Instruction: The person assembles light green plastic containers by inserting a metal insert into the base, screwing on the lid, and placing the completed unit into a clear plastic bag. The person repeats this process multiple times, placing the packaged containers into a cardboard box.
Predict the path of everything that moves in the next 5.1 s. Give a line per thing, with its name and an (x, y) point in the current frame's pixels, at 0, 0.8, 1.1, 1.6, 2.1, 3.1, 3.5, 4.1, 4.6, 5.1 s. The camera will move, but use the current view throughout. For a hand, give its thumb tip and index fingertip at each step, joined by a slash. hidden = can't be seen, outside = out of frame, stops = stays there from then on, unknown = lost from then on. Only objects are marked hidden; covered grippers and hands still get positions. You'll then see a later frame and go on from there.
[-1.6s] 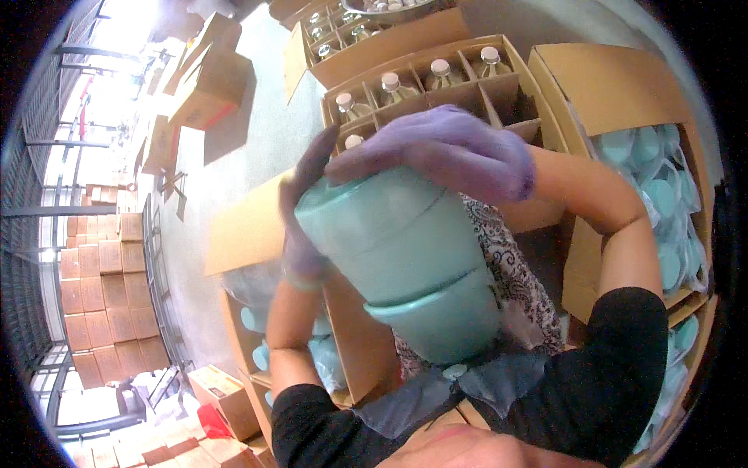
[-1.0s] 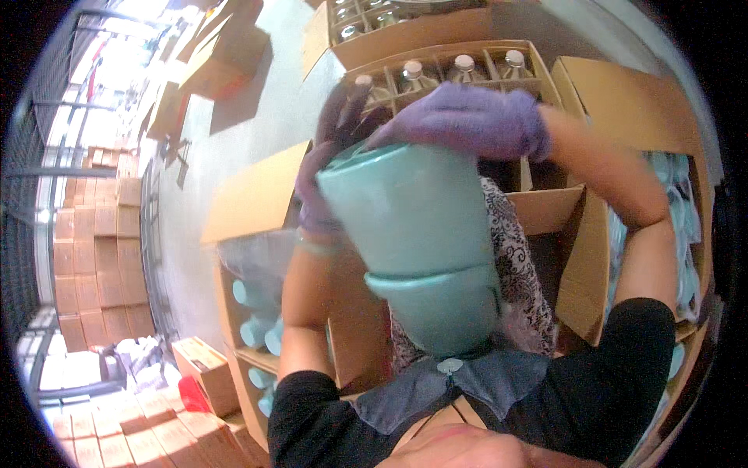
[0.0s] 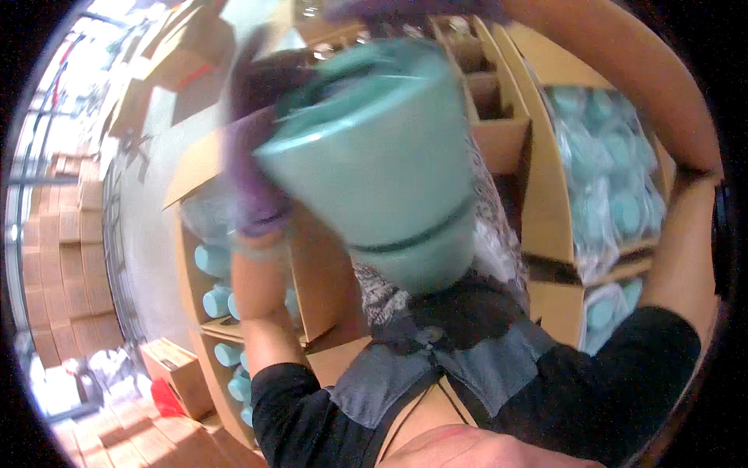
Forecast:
light green plastic thermos container: (386, 175) (336, 179) (362, 153) (362, 153) (353, 157) (191, 259) (206, 248) (243, 261) stops
light green round screw-on base lid: (351, 99) (265, 125) (327, 89) (327, 89) hidden hidden hidden hidden hidden hidden
clear plastic bag: (497, 249) outside (303, 6) (299, 40) (327, 151) (205, 287) (219, 262) (254, 263) stops
light green plastic thermos container: hidden hidden hidden hidden hidden hidden (263, 262) (263, 262) (268, 252) (200, 281)
clear plastic bag: hidden hidden hidden hidden hidden hidden (269, 270) (269, 270) (235, 275) (189, 281)
left hand: (273, 110)/(270, 42) (229, 118)/(245, 69) (254, 28)/(256, 28) (300, 52)/(265, 40) (305, 221)/(284, 205) (140, 347)/(144, 332) (157, 282)/(164, 279) (236, 251)/(227, 244) (297, 251)/(296, 247) (162, 295)/(158, 284)
right hand: (381, 63)/(373, 52) outside (341, 6)/outside (327, 25)/(328, 30) (482, 180)/(462, 172) (192, 260)/(181, 248) (178, 242)/(183, 243) (238, 222)/(232, 212) (306, 174)/(296, 166) (287, 194)/(273, 178)

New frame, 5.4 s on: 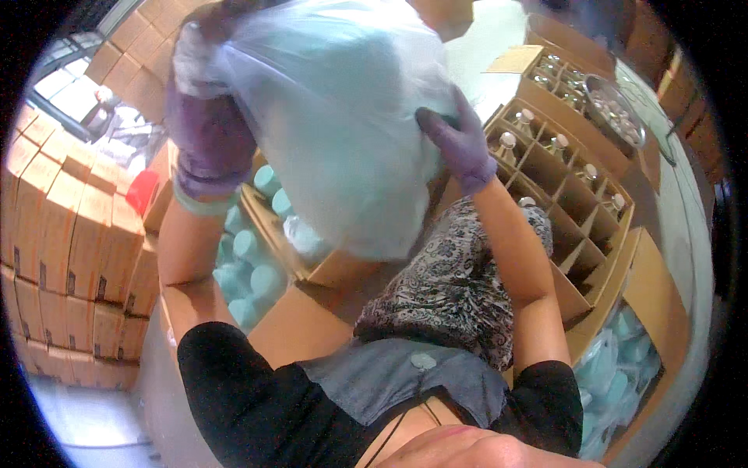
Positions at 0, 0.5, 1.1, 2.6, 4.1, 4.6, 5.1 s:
light green plastic thermos container: (345, 123) (535, 190) (544, 193) (473, 216) (502, 219) stops
clear plastic bag: (333, 135) (514, 247) (488, 297) (521, 203) (508, 335) stops
light green round screw-on base lid: hidden hidden hidden (520, 149) (516, 135) (526, 133) hidden
shiny silver flask insert: hidden hidden hidden hidden hidden (538, 174) (551, 59)
left hand: (208, 57)/(232, 15) (468, 212)/(455, 151) (479, 217)/(487, 161) (464, 112)/(487, 121) (494, 124)/(496, 135) (494, 155)/(497, 141) (538, 72)/(546, 58)
right hand: (421, 112)/(429, 87) (555, 254)/(583, 234) (513, 301)/(540, 260) (496, 249)/(491, 235) (518, 208)/(513, 193) (538, 186)/(543, 164) (597, 133)/(602, 77)

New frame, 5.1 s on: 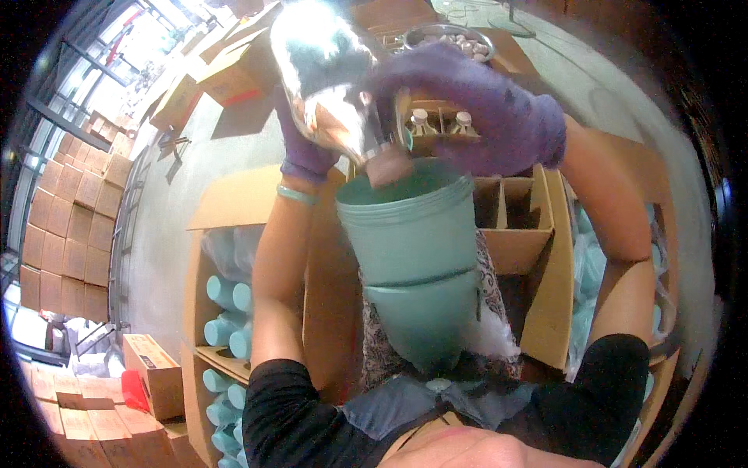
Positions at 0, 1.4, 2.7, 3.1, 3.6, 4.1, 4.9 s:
light green plastic thermos container: (415, 263) (415, 263) (415, 263) (410, 254) (418, 254) (408, 249) (417, 248)
light green round screw-on base lid: hidden (393, 147) (329, 80) (382, 159) (395, 173) (389, 169) (407, 171)
shiny silver flask insert: (333, 82) (388, 186) hidden hidden hidden hidden hidden
left hand: (337, 99)/(340, 72) (401, 146)/(392, 133) (336, 99)/(314, 60) (300, 141)/(334, 123) (324, 157)/(362, 151) (374, 157)/(388, 149) (319, 132)/(363, 131)
right hand: (421, 123)/(382, 62) (398, 194)/(385, 183) (355, 96)/(333, 34) (403, 167)/(358, 138) (409, 133)/(382, 143) (412, 144)/(402, 146) (441, 127)/(413, 132)

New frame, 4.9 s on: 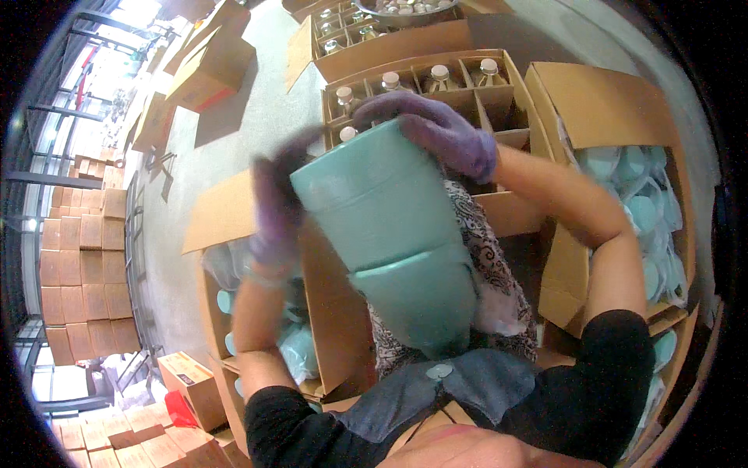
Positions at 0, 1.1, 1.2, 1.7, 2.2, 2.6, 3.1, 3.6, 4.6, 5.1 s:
light green plastic thermos container: (395, 240) (411, 253) (410, 248) (407, 251) (381, 249) (390, 250) (437, 251) (473, 222) (464, 220) (475, 240)
light green round screw-on base lid: (360, 164) (370, 178) (373, 170) (385, 171) (359, 173) (358, 177) (356, 195) (392, 167) (383, 169) (426, 166)
left hand: (250, 152)/(304, 129) (379, 224)/(327, 154) (382, 214)/(333, 148) (379, 204)/(352, 154) (293, 209)/(305, 162) (262, 220)/(310, 161) (316, 215)/(341, 163) (380, 251)/(374, 178) (379, 253)/(369, 191) (382, 258)/(372, 198)
right hand: (382, 107)/(355, 118) (410, 210)/(375, 125) (413, 205)/(377, 118) (423, 183)/(390, 122) (417, 189)/(385, 126) (418, 181)/(390, 126) (369, 230)/(321, 177) (341, 180)/(315, 176) (297, 168)/(280, 163) (312, 126)/(316, 131)

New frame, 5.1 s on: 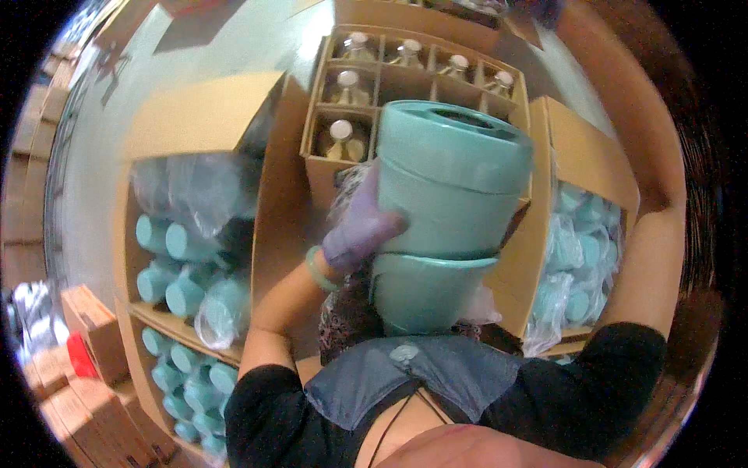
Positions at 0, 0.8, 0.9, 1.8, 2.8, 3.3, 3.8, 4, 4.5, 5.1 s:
light green plastic thermos container: (442, 222) (423, 212) (428, 213) (400, 212) (414, 220) (414, 210) (436, 225) (458, 242) (483, 294) (477, 312)
light green round screw-on base lid: (456, 138) (433, 126) (438, 129) (402, 129) (414, 140) (417, 120) (457, 136) (493, 167) (527, 246) (511, 288)
left hand: (384, 215)/(377, 149) (387, 200)/(383, 153) (378, 173)/(376, 136) (382, 100)/(390, 115) (365, 98)/(373, 138) (348, 68)/(390, 70) (401, 111)/(422, 113) (467, 169)/(478, 156) (482, 275)/(503, 265) (430, 312)/(454, 300)
right hand: (392, 48)/(365, 57) (373, 75)/(351, 70) (407, 72)/(387, 74) (390, 87)/(393, 108) (333, 118)/(334, 125) (500, 77)/(427, 75) (468, 111)/(439, 105) (475, 138)/(472, 121) (535, 241)/(521, 205) (523, 264)/(500, 226)

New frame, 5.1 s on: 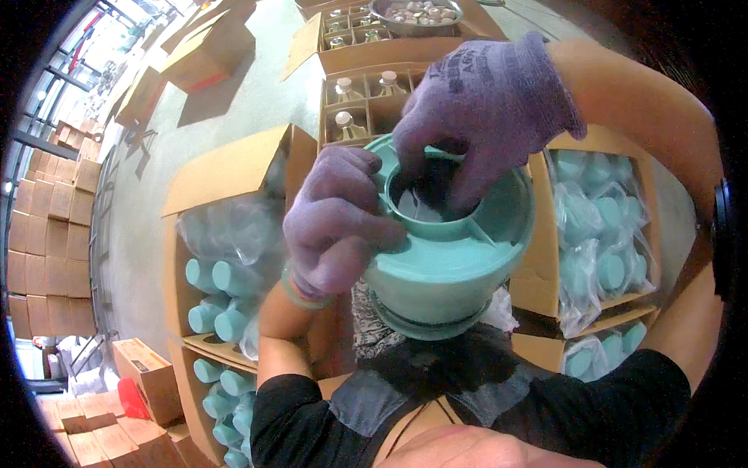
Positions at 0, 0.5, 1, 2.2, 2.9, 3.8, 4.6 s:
light green plastic thermos container: (444, 257) (449, 227) (397, 206) (393, 176) (393, 176) (331, 265) (235, 288)
clear plastic bag: (500, 310) (500, 310) (449, 153) (314, 140) (347, 124) (307, 219) (258, 301)
light green round screw-on base lid: (450, 216) (462, 157) (372, 141) (375, 117) (375, 117) hidden hidden
left hand: (372, 239)/(390, 227) (413, 136)/(406, 143) (340, 162)/(322, 162) (351, 69)/(342, 82) (333, 100)/(327, 98) (371, 352)/(301, 283) (219, 305)/(235, 304)
right hand: (454, 193)/(432, 172) (418, 124)/(432, 107) (463, 125)/(461, 122) (370, 101)/(361, 86) (416, 119)/(414, 108) (396, 237)/(395, 187) (210, 264)/(209, 264)

